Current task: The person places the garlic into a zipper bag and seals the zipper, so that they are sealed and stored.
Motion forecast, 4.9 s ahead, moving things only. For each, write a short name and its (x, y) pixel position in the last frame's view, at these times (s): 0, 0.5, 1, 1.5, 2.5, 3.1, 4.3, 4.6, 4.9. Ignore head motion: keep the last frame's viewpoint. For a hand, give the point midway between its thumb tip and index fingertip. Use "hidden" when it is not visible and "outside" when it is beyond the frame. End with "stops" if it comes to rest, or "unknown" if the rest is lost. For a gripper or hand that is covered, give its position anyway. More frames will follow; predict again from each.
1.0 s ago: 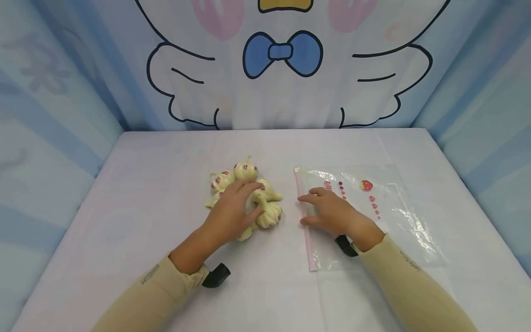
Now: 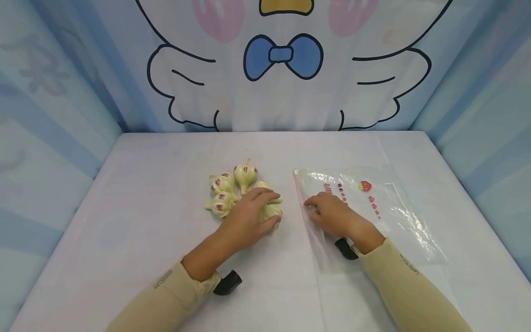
clear zipper bag with pink seal: (363, 219) (363, 216) (360, 215) (356, 212) (351, 204) (349, 202) (342, 202) (339, 201) (337, 200)
left hand: (283, 208) (304, 209) (312, 208) (312, 209) (308, 210) (309, 210) (319, 209) (311, 205) (287, 202)
right hand: (311, 207) (316, 204) (318, 206) (331, 194) (371, 177) (365, 172) (350, 181) (346, 181) (342, 182)

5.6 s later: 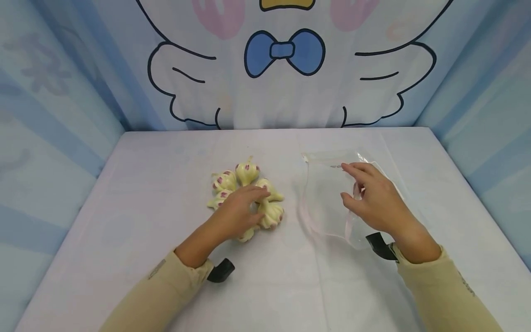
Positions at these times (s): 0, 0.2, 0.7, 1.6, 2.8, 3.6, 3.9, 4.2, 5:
garlic bulb with purple marks: (271, 215) (271, 215) (278, 214) (312, 202) (321, 195) (334, 192) stops
left hand: (269, 204) (268, 205) (271, 206) (298, 199) (315, 198) (321, 193) (321, 193) (318, 195) (272, 205)
right hand: (343, 180) (343, 180) (342, 179) (340, 181) (335, 178) stops

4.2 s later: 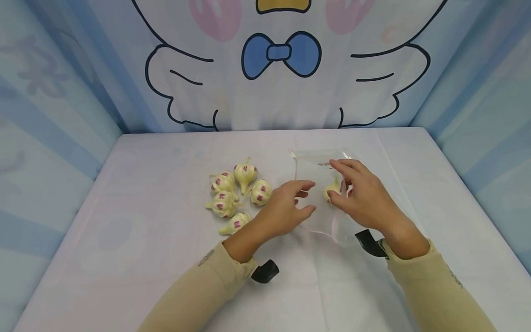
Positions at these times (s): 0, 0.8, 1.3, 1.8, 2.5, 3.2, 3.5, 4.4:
garlic bulb with purple marks: (239, 224) (239, 224) (239, 224) (244, 230) (255, 226) (284, 211) (300, 204) (312, 203)
left hand: (315, 196) (270, 206) (244, 222) (244, 230) (252, 224) (278, 210) (295, 203) (307, 205)

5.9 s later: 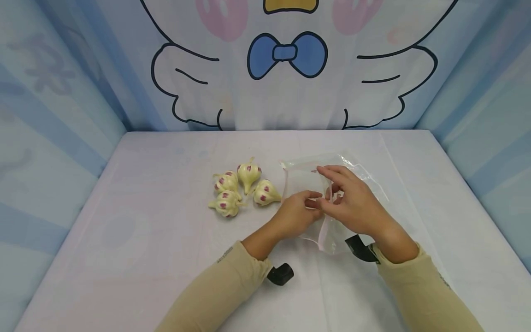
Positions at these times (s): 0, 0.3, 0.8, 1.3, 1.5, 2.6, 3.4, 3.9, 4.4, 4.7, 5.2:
garlic bulb with purple marks: (227, 204) (227, 204) (227, 204) (227, 204) (227, 204) (227, 204) (231, 207) (241, 208) (256, 208) (271, 207) (310, 209)
left hand: (324, 202) (326, 207) (315, 210) (269, 200) (252, 196) (217, 201) (220, 210) (226, 206) (237, 206) (254, 206) (293, 210)
right hand: (320, 184) (321, 184) (323, 182) (327, 183) stops

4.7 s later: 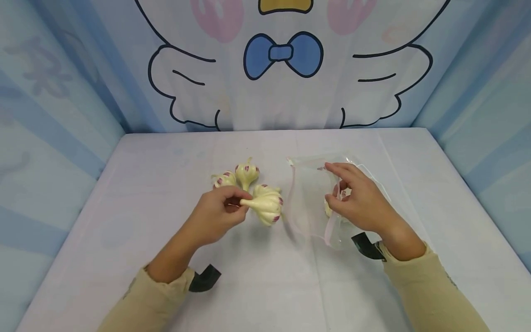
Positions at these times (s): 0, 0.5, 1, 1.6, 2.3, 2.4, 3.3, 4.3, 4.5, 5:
garlic bulb with purple marks: (267, 206) (307, 207) (315, 209) (314, 208) (313, 208) (313, 208) (321, 216) (327, 218) stops
left hand: (251, 206) (290, 209) (306, 211) (305, 205) (303, 207) (303, 208) (311, 214) (313, 218) (302, 214) (269, 193)
right hand: (327, 181) (326, 180) (323, 180) (320, 180) (318, 180) (318, 181) (313, 183) (315, 182) stops

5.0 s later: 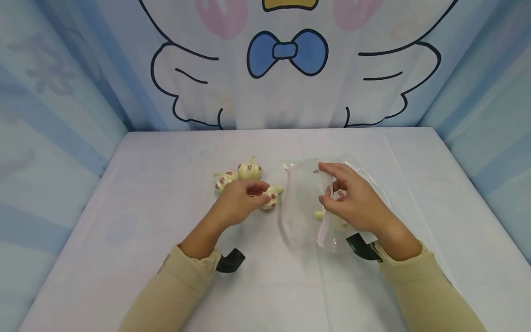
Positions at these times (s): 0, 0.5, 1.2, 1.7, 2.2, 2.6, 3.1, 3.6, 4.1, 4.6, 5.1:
garlic bulb with purple marks: (269, 196) (269, 196) (266, 203) (263, 206) (263, 205) (263, 202) (264, 200) (266, 198) (269, 196) (286, 205) (295, 214)
left hand: (272, 193) (274, 190) (272, 202) (268, 198) (270, 200) (271, 197) (273, 195) (268, 197) (272, 197) (288, 207) (290, 210)

